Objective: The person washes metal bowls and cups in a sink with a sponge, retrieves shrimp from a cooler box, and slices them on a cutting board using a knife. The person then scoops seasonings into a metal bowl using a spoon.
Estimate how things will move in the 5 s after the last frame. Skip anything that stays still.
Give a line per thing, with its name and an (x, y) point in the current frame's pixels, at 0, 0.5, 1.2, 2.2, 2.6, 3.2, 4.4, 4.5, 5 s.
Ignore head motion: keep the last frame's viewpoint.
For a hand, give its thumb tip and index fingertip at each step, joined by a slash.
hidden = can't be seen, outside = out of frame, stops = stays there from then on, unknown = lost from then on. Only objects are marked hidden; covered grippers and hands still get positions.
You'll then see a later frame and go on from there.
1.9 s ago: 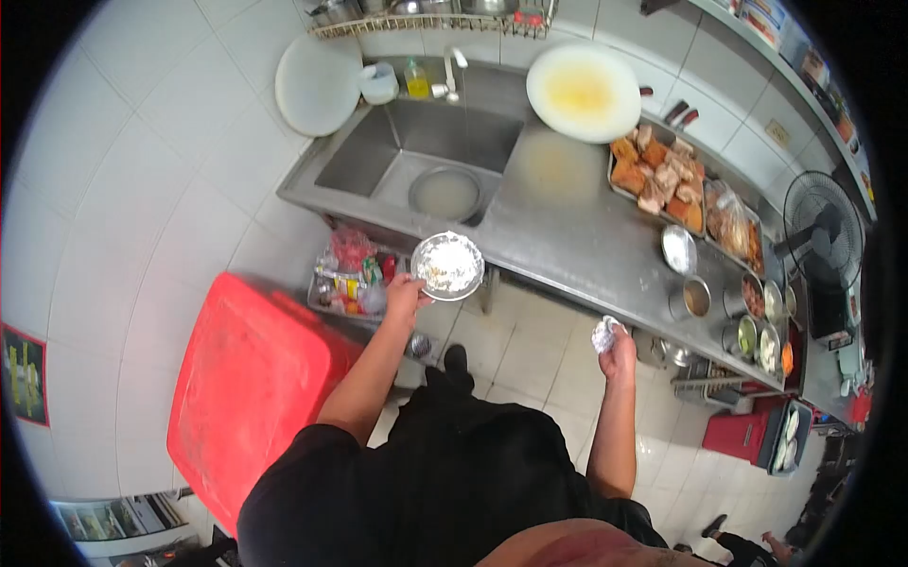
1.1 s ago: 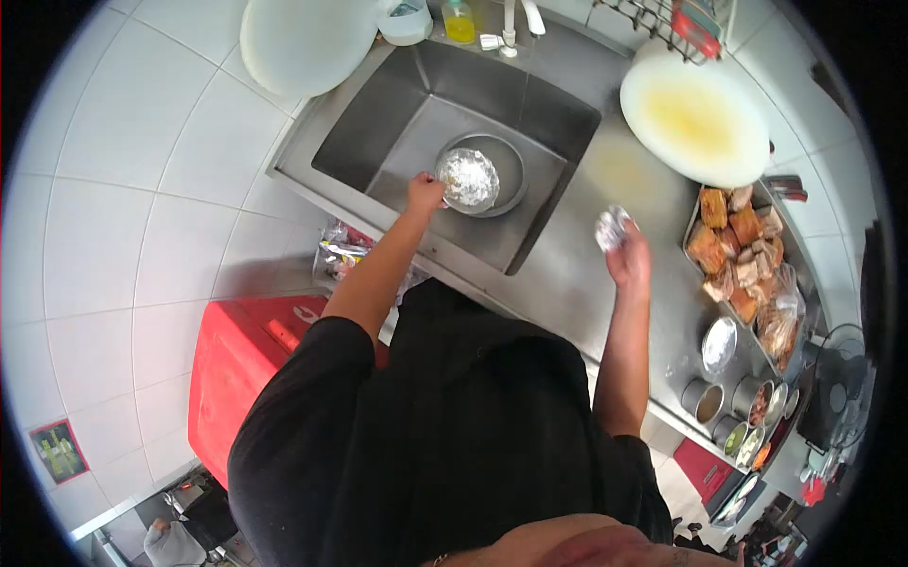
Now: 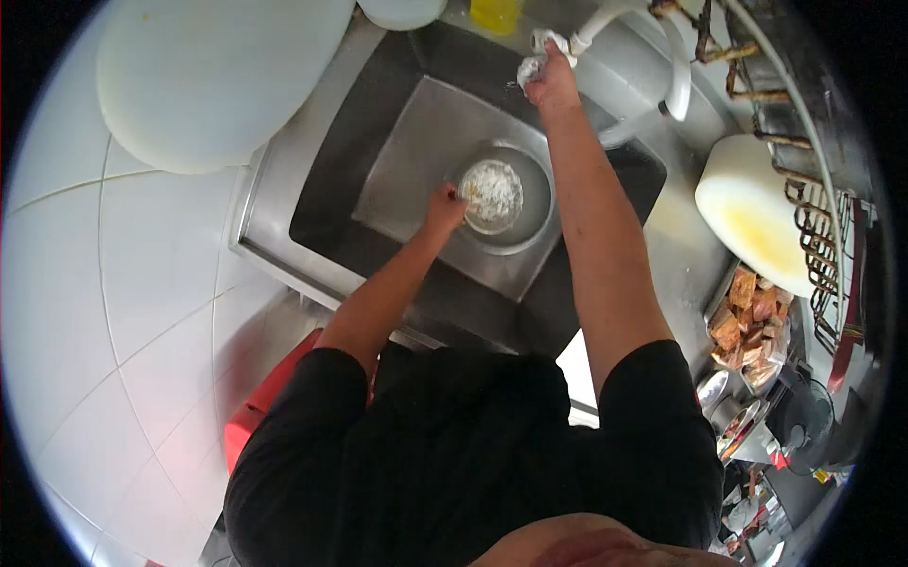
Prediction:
steel bowl: (490, 196) (525, 171) (528, 172) (500, 174) (471, 177) (466, 158) (546, 160) (563, 166) (575, 158)
blue-grey dish sponge: outside outside outside outside outside (507, 24) (516, 165) (549, 156) (557, 166)
left hand: (464, 201)/(458, 199) (498, 175)/(493, 172) (502, 178)/(499, 173) (473, 177)/(474, 167) (447, 188)/(445, 181) (444, 172)/(442, 171) (524, 172)/(519, 170) (537, 175)/(531, 173) (548, 168)/(541, 166)
right hand: (549, 44)/(540, 44) (575, 147)/(569, 141) (525, 167)/(526, 164) (559, 134)/(562, 132) outside (511, 25)/(517, 17) (526, 179)/(531, 169) (547, 176)/(551, 171) (570, 176)/(586, 175)

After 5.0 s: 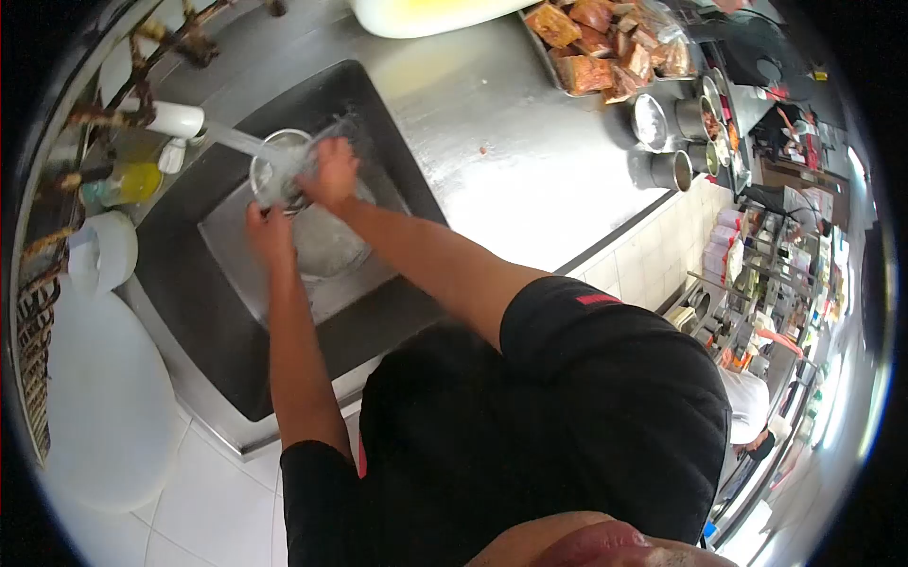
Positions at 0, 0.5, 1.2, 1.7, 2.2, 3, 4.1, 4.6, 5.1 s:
steel bowl: (284, 170) (281, 171) (297, 204) (299, 212) (271, 210) (290, 181) (284, 195) (272, 226) (252, 222)
blue-grey dish sponge: (294, 181) (297, 196) (293, 185) (304, 199) (276, 216) (294, 182) (297, 161) (254, 211) (274, 185)
left hand: (280, 203)/(275, 210) (270, 206)/(265, 206) (277, 228)/(267, 207) (281, 220)/(277, 215) (247, 221)/(257, 217) (258, 187)/(275, 189) (238, 204)/(252, 193) (225, 223)/(244, 209) (216, 236)/(234, 216)
right hand: (305, 176)/(314, 157) (294, 187)/(298, 177) (292, 185)/(287, 175) (312, 216)/(300, 197) (273, 221)/(268, 206) (279, 179)/(283, 166) (274, 167)/(273, 159) (256, 230)/(251, 217) (267, 207)/(268, 194)

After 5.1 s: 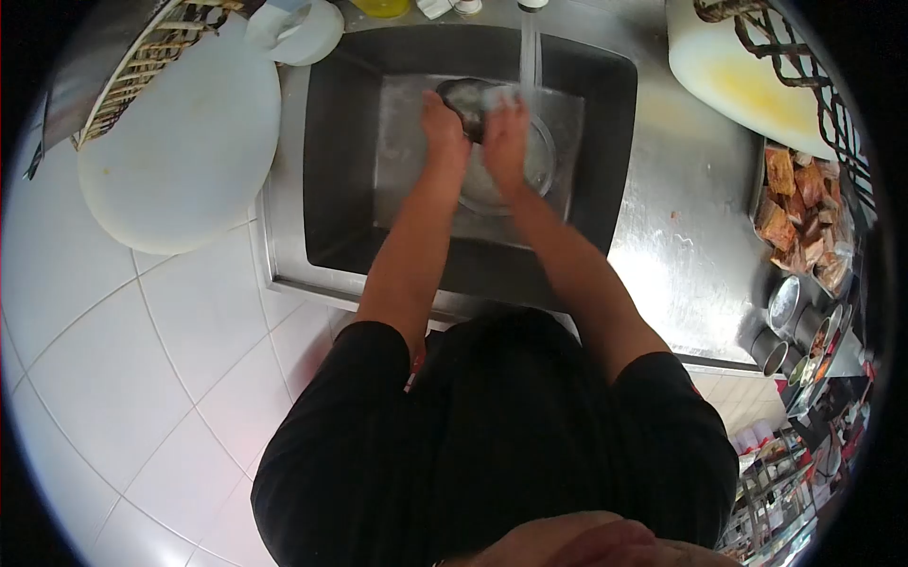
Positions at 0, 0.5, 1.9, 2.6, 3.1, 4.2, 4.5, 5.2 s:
steel bowl: (467, 109) (478, 114) (515, 95) (501, 94) (498, 108) (459, 137) (529, 112) (492, 137)
blue-grey dish sponge: (499, 98) (498, 82) (528, 88) (476, 87) (489, 93) (288, 20) stops
left hand: (428, 93)/(453, 92) (436, 92)/(458, 90) (499, 78)/(510, 77) (499, 121)/(507, 120) (490, 129)/(497, 133) (443, 145)/(434, 136) (518, 115)/(508, 94) (464, 177)/(450, 114)
right hand: (494, 109)/(499, 101) (502, 96)/(507, 96) (539, 62)/(519, 60) (484, 91)/(489, 80) (498, 114)/(500, 102) (541, 62)/(521, 61) (610, 119)/(605, 105) (786, 311)/(788, 308)

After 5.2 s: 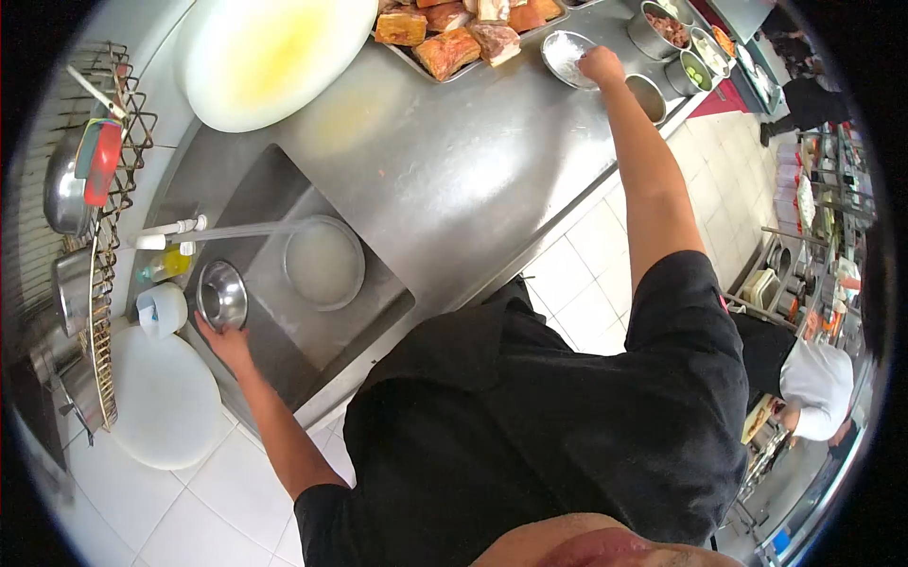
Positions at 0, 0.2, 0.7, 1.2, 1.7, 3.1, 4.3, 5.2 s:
steel bowl: (221, 296) (202, 320) (170, 354) (141, 390) (98, 432) hidden hidden hidden
small steel bowl: (570, 58) (570, 58) (570, 58) (570, 58) (570, 58) (540, 82) (325, 272) (300, 271)
red cooler lid: hidden hidden hidden hidden hidden hidden (449, 566) (501, 523)
left hand: (227, 325)/(198, 309) (208, 348)/(180, 340) (189, 379)/(173, 377) (160, 415)/(148, 415) (117, 445)/(107, 451) (233, 443)/(222, 441) (413, 529)/(402, 533) (566, 534)/(559, 531)
right hand: (585, 62)/(588, 57) (575, 63)/(580, 58) (575, 51)/(571, 47) (553, 24)/(536, 13) (496, 116)/(477, 101) (528, 105)/(513, 113) (318, 297)/(328, 301) (444, 501)/(461, 491)

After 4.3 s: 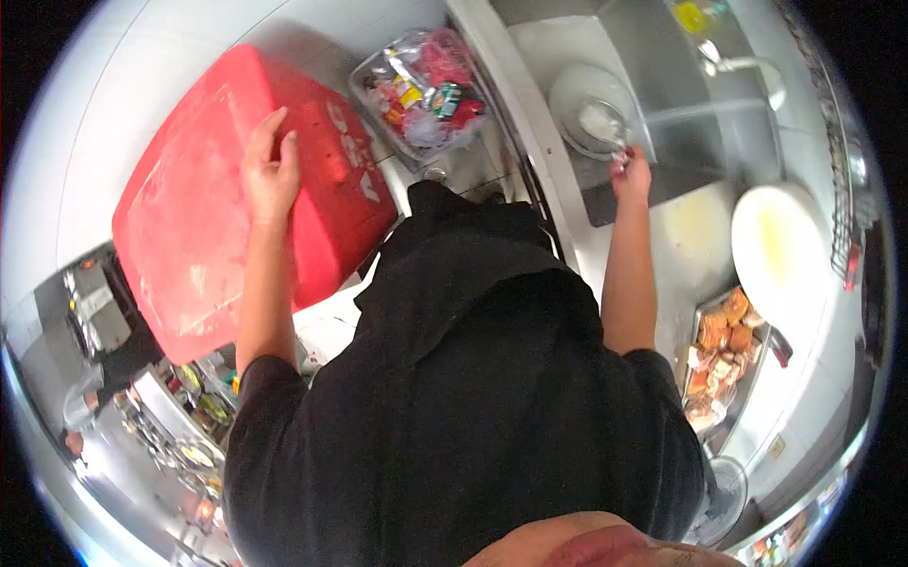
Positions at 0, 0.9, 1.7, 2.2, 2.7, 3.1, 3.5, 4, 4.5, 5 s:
small steel bowl: (603, 123) (603, 95) stops
red cooler lid: (199, 206) (233, 255) (201, 294) (152, 190) (134, 122) stops
left hand: (289, 134)/(284, 113) (216, 350)/(217, 336) (196, 360)/(198, 352) unknown
right hand: (635, 144)/(625, 148) (358, 206)/(357, 226) (299, 229)/(297, 254) unknown

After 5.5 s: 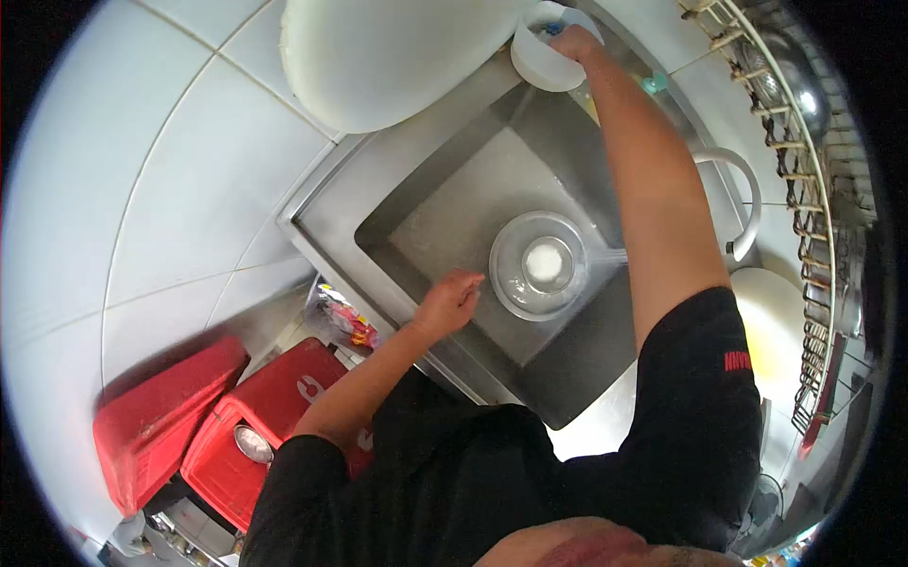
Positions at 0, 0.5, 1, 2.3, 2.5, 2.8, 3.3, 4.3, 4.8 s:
small steel bowl: (546, 264) (546, 264) (541, 266) (635, 291) (636, 289) (634, 290) (633, 267) (626, 265) (611, 279)
blue-grey dish sponge: (550, 28) (622, 162) (603, 320) (608, 268) (607, 258) (608, 269) (610, 255) (604, 248) (577, 276)
left hand: (474, 294)/(480, 280) (496, 263)/(496, 254) (526, 260)/(516, 248) (604, 272)/(601, 269) (602, 272)/(601, 270) (597, 271)/(596, 268) (592, 261)/(591, 258) (585, 258)/(584, 256) (588, 258)/(581, 259)
right hand: (554, 40)/(560, 36) (634, 183)/(637, 173) (612, 326)/(613, 306) (607, 270)/(612, 262) (600, 269)/(602, 260) (602, 284)/(603, 269) (603, 262)/(608, 255) (594, 262)/(597, 255) (568, 291)/(577, 270)

